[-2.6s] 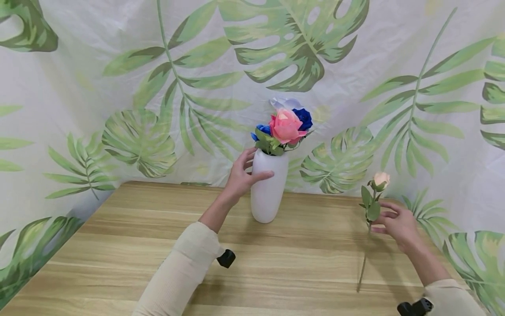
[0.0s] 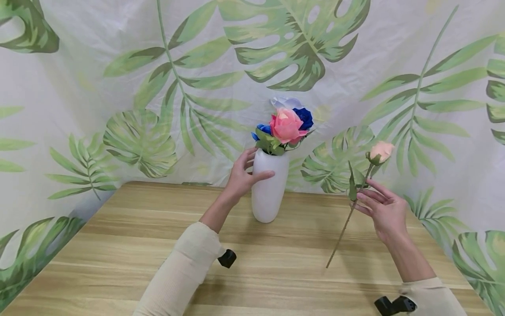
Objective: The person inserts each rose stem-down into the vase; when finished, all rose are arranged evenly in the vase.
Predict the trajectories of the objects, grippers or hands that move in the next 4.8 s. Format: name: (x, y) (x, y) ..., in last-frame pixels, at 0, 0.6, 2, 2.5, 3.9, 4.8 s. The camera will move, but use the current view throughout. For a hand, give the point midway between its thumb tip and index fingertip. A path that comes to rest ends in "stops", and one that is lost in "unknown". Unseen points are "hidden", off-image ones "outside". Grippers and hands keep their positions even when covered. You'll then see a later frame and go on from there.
peach rose with green stem: (362, 188) (365, 179) (378, 161) (381, 154) (377, 135) (356, 122)
right hand: (350, 184) (353, 176) (363, 158) (368, 153) (357, 135) (332, 126)

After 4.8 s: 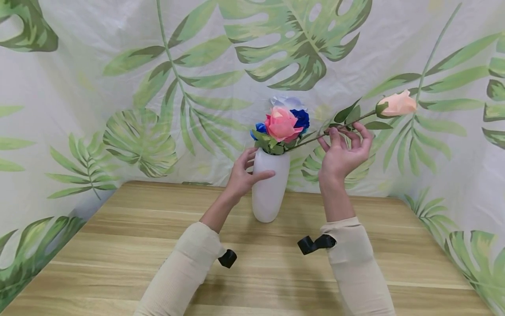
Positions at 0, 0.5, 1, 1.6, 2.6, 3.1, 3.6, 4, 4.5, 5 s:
peach rose with green stem: (357, 121) (361, 113) (348, 105) (341, 98) (349, 107) (345, 102) (335, 95) (341, 86) (319, 102) (318, 113)
right hand: (333, 125) (334, 118) (321, 116) (315, 107) (321, 121) (304, 127) (298, 123) (303, 115) (286, 131) (287, 134)

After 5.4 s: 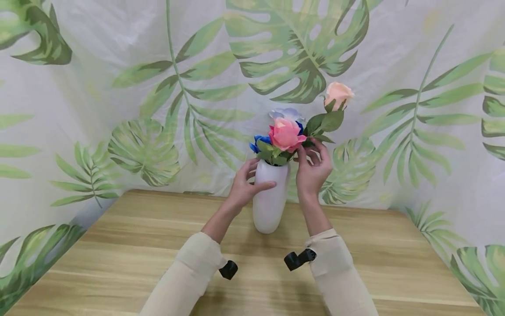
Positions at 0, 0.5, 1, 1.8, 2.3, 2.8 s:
peach rose with green stem: (321, 126) (314, 131) (315, 129) (304, 138) (307, 137) (303, 140)
right hand: (292, 142) (287, 147) (292, 142) (285, 154) (292, 143) (287, 152)

